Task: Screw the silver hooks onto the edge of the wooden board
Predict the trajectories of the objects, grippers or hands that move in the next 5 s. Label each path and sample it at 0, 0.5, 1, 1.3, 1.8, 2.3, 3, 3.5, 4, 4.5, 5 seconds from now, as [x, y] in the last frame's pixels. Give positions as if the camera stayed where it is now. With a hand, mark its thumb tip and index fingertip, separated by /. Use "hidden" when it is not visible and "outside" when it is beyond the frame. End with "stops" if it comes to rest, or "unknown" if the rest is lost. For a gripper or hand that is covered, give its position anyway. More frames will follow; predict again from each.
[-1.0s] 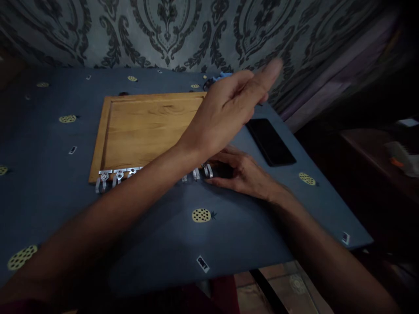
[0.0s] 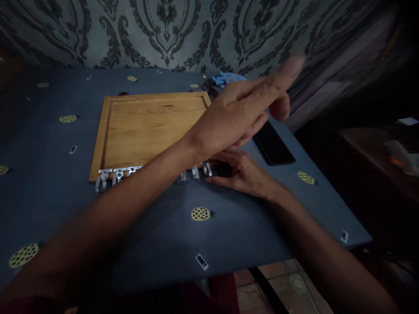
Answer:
screwdriver: hidden hidden hidden hidden hidden hidden [229, 109] [230, 110] [230, 109] [220, 128] [212, 144]
left hand: [302, 50]/[276, 122] [283, 59]/[259, 110] [309, 26]/[267, 116] [293, 46]/[255, 112] [319, 23]/[267, 113] [335, 41]/[269, 124] [284, 71]/[262, 118] [305, 53]/[255, 121] [283, 77]/[252, 122] [288, 66]/[260, 116] [310, 36]/[256, 116]

